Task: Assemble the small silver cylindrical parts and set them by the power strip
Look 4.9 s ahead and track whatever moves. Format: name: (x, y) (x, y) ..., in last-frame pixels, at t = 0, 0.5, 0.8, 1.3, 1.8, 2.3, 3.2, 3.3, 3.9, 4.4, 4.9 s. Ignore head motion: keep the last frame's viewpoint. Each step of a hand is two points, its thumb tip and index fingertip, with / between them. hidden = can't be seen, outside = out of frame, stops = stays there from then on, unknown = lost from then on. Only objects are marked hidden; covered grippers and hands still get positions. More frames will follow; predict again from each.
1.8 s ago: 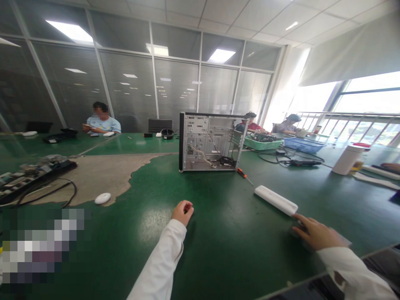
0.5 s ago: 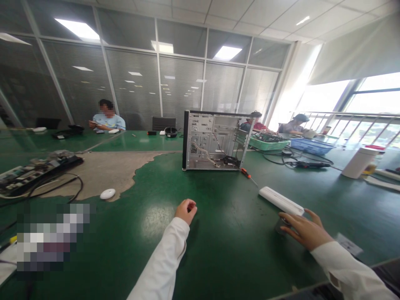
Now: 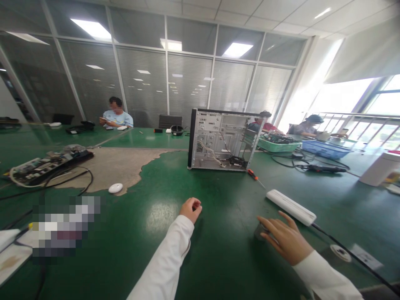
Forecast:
silver metal cylinder: (263, 232) (216, 211) (205, 203) (205, 201) (206, 202) (206, 202) (205, 200) (205, 200) (204, 202) (211, 207) (213, 201)
left hand: (200, 208)/(201, 205) (197, 211)/(202, 205) (197, 212)/(201, 203) (198, 213)/(202, 200) (204, 215)/(203, 200) (205, 212)/(202, 200) (201, 207)/(198, 197) (200, 206)/(198, 196) (203, 207)/(201, 195) (210, 213)/(213, 200) (213, 213)/(209, 197)
right hand: (266, 233)/(257, 219) (217, 213)/(212, 201) (203, 210)/(205, 190) (209, 209)/(205, 197) (209, 202)/(210, 193) (211, 198)/(211, 194) (211, 199)/(212, 199) (212, 199)/(212, 199) (211, 199)/(208, 206) (213, 198)/(209, 203) (217, 197)/(216, 195)

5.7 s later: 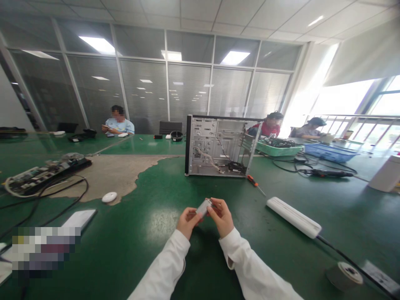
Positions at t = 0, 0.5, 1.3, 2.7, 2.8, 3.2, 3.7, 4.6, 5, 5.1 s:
silver metal cylinder: (203, 208) (202, 208) (203, 215) (199, 214) (199, 214) (202, 217) (202, 217) (193, 212) stops
small dark metal insert: hidden hidden hidden hidden hidden hidden (207, 207) (208, 215) stops
left hand: (202, 213)/(198, 213) (199, 217)/(196, 208) (203, 221)/(204, 211) (200, 222)/(197, 215) (201, 223)/(198, 215) (204, 227)/(202, 217) (203, 226)/(202, 216) (194, 219)/(192, 210) stops
right hand: (209, 209)/(212, 202) (209, 208)/(210, 205) (207, 208)/(206, 210) (202, 219)/(200, 207) (204, 216)/(200, 208) (205, 214)/(202, 212) (210, 208)/(207, 206) (223, 214)/(215, 204) stops

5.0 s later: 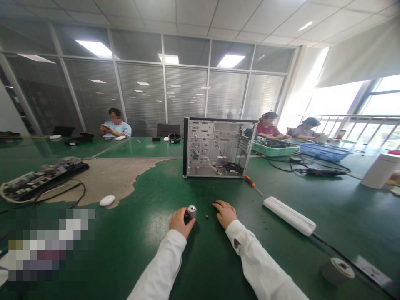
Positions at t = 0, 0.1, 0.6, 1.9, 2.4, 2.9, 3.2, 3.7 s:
silver metal cylinder: (191, 213) (191, 214) (190, 212) (243, 253) (337, 294) (335, 275) (334, 266) (331, 267)
silver metal cylinder: (337, 271) (337, 271) (337, 271) (337, 271) (337, 271) (323, 257) (316, 251) (314, 250)
left hand: (192, 220)/(190, 212) (192, 220)/(190, 212) (193, 220)/(190, 212) (203, 239)/(205, 223) (203, 238)/(205, 223) (203, 238)/(205, 224) (203, 238)/(205, 224) (200, 234)/(202, 219)
right hand: (220, 214)/(212, 205) (220, 214)/(212, 205) (220, 214)/(213, 205) (243, 262)/(238, 240) (328, 295)/(338, 274) unknown

